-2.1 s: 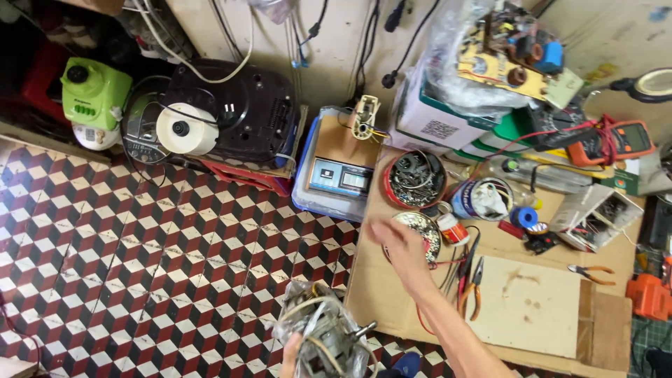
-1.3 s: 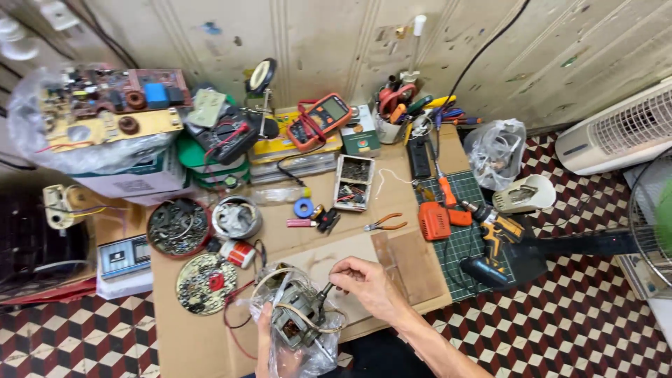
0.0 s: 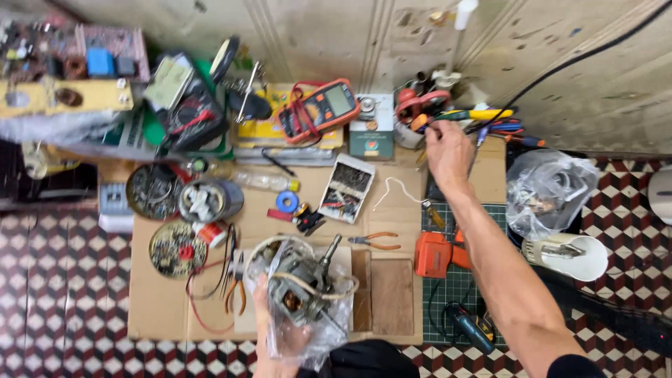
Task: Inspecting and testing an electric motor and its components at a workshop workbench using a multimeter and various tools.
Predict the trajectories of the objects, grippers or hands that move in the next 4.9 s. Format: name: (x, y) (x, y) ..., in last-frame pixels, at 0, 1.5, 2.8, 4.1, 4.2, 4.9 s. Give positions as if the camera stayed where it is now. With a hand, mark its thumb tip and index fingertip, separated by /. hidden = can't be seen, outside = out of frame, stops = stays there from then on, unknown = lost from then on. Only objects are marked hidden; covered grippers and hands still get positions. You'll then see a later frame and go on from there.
electric motor in clear plastic bag: (299, 289) outside outside outside outside outside
round tin can with white scraps: (208, 201) (203, 202) (304, 287) stops
left hand: (261, 277)/(292, 266) outside outside outside outside outside
right hand: (428, 130)/(433, 125) (193, 218)/(207, 214) outside/(279, 372) outside outside outside/(288, 372)

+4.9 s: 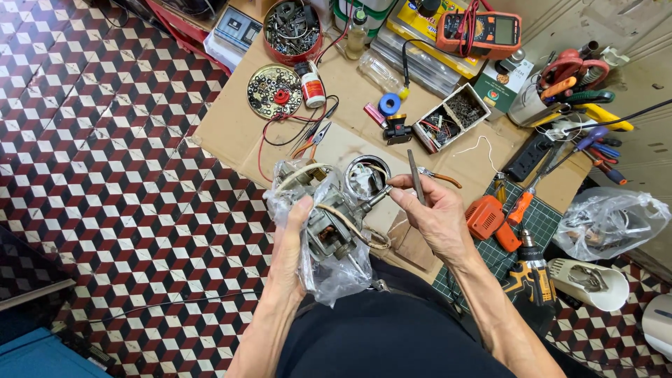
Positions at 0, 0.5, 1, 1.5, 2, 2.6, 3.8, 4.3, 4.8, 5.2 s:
electric motor in clear plastic bag: (323, 218) (339, 201) (343, 186) (355, 165) (354, 175) (352, 200) (353, 195) (350, 194) (348, 192) (352, 189)
flat metal file: (418, 183) (419, 176) (412, 166) (426, 174) (425, 162) (409, 180) (391, 167) (401, 184) (389, 170) (421, 171)
left hand: (304, 202)/(320, 192) (332, 184)/(333, 174) (353, 169)/(330, 157) (368, 146)/(341, 138) (364, 163)/(326, 149) (354, 189)/(339, 182) (355, 185)/(332, 182) (354, 182)/(329, 181) (355, 181)/(330, 179) (357, 176)/(331, 173)
right hand: (395, 193)/(391, 185) (400, 186)/(397, 180) (396, 168)/(396, 170) (422, 182)/(422, 179) (433, 176)/(422, 171) (421, 197)/(415, 183) (410, 193)/(401, 175) (414, 206)/(406, 188) (408, 195)/(400, 177) (427, 192)/(424, 176)

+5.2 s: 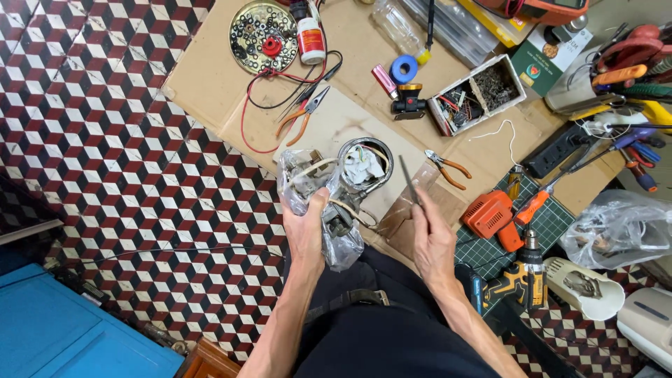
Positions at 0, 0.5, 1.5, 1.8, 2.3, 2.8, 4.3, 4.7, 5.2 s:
electric motor in clear plastic bag: (319, 200) (338, 169) (340, 163) (340, 163) (338, 166) (337, 165) (330, 167) (337, 165) (336, 161)
flat metal file: (410, 183) (409, 172) (391, 169) (390, 163) (387, 153) (392, 167) (396, 146) (396, 157) (391, 167)
left hand: (324, 190)/(299, 173) (358, 159)/(299, 147) (359, 154)/(320, 139) stops
right hand: (411, 210)/(411, 189) (416, 194)/(416, 177) (397, 196)/(396, 173) (397, 190)/(395, 168) (392, 187)/(394, 165) (400, 192)/(399, 172) (387, 162)/(390, 166) (401, 178)/(395, 169) (404, 192)/(398, 169)

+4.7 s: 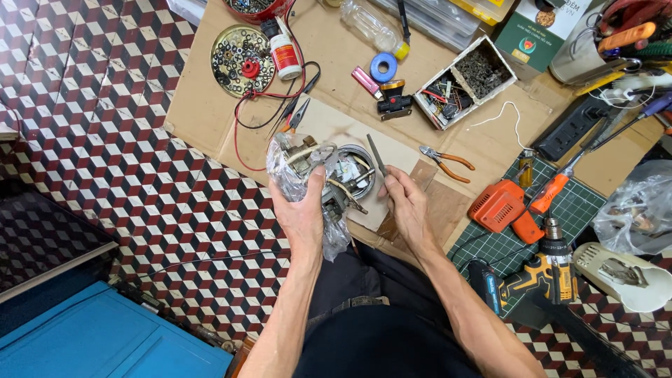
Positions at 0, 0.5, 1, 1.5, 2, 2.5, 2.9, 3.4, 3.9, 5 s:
electric motor in clear plastic bag: (308, 181) (306, 178) (303, 178) (305, 179) (304, 180) (304, 179) (302, 179) (305, 178) (285, 190) (314, 167)
flat metal file: (378, 159) (372, 171) (370, 173) (368, 169) (373, 176) (382, 171) (374, 181) (361, 172) (402, 176) (380, 172)
left hand: (318, 171)/(288, 159) (319, 168)/(287, 157) (317, 169)/(282, 158) (319, 172)/(285, 160) (317, 173)/(283, 162) (319, 172)/(276, 163) (317, 177)/(274, 164) (328, 182)/(273, 168) (296, 184)/(259, 167) (328, 164)/(298, 144)
right hand: (386, 180)/(381, 170) (389, 195)/(379, 172) (391, 202)/(379, 177) (387, 195)/(375, 173) (392, 202)/(383, 180) (390, 194)/(384, 173) (387, 205)/(381, 183) (378, 200)/(369, 175) (407, 199)/(411, 179) (385, 194)/(381, 181)

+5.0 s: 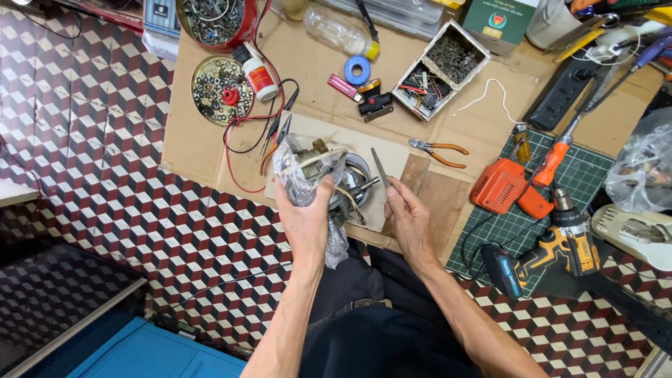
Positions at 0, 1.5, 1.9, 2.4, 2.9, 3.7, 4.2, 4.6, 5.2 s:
electric motor in clear plastic bag: (313, 183) (312, 178) (315, 178) (323, 174) (321, 172) (321, 191) (319, 189) (318, 206) (310, 202)
flat metal file: (381, 171) (388, 155) (388, 163) (385, 177) (383, 167) (388, 144) (381, 145) (386, 123) (379, 136)
left hand: (325, 178)/(293, 162) (350, 188)/(274, 156) (350, 189)/(273, 162) (361, 184)/(272, 170) (359, 182)/(273, 169) (316, 245)/(307, 181) (310, 200)/(344, 185) (296, 243)/(300, 165) (274, 208)/(303, 186)
right hand: (390, 192)/(384, 179) (382, 176)/(379, 181) (386, 183)/(378, 184) (400, 200)/(391, 180) (395, 195)/(389, 171) (387, 170)/(380, 168) (382, 169)/(377, 174) (386, 157)/(381, 163) (376, 171)/(369, 165)

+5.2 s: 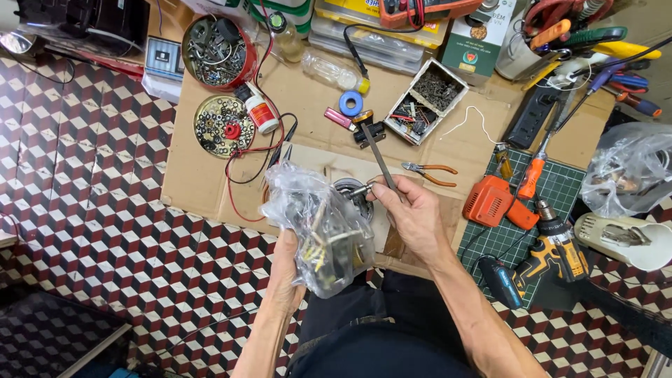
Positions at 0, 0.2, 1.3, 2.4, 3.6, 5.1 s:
electric motor in clear plastic bag: (320, 223) (318, 229) (326, 235) (339, 235) (341, 237) (338, 230)
flat metal file: (380, 160) (374, 168) (373, 180) (383, 210) (390, 206) (377, 195)
left hand: (289, 229)/(311, 209) (303, 236)/(309, 215) (336, 238)/(309, 221) (355, 237)/(331, 225) (357, 241)/(327, 227) (353, 235)/(327, 223)
right hand: (379, 191)/(372, 186) (374, 200)/(369, 192) (375, 204)/(369, 203) (397, 235)/(389, 215) (402, 226)/(396, 209) (388, 219)/(383, 200)

